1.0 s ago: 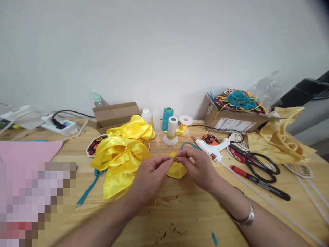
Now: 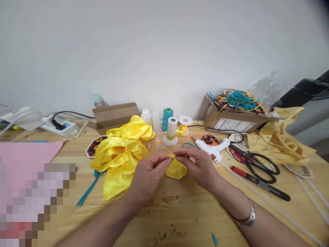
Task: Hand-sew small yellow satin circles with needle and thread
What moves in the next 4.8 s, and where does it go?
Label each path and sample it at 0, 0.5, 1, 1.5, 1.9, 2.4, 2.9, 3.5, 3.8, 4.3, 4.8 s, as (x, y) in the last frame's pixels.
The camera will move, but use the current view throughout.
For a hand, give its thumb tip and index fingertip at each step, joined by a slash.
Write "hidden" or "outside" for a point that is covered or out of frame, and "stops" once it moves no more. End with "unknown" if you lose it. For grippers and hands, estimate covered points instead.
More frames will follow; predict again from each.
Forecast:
left hand: (172, 159)/(174, 159) (174, 160)/(178, 162) (173, 161)/(178, 167) (174, 161)/(178, 171) (172, 159)/(176, 172) (173, 163)/(174, 165) (174, 163)/(176, 169) (172, 163)/(176, 168) (171, 165)/(175, 170) (173, 160)/(178, 163) (175, 161)/(179, 164)
right hand: (178, 157)/(172, 155) (180, 156)/(177, 160) (183, 153)/(180, 157) (182, 153)/(180, 157) (182, 154)/(180, 158) (183, 153)/(181, 157) (182, 154)/(181, 159) (182, 152)/(180, 157) (183, 153)/(181, 158) (183, 152)/(181, 157) (182, 151)/(176, 154)

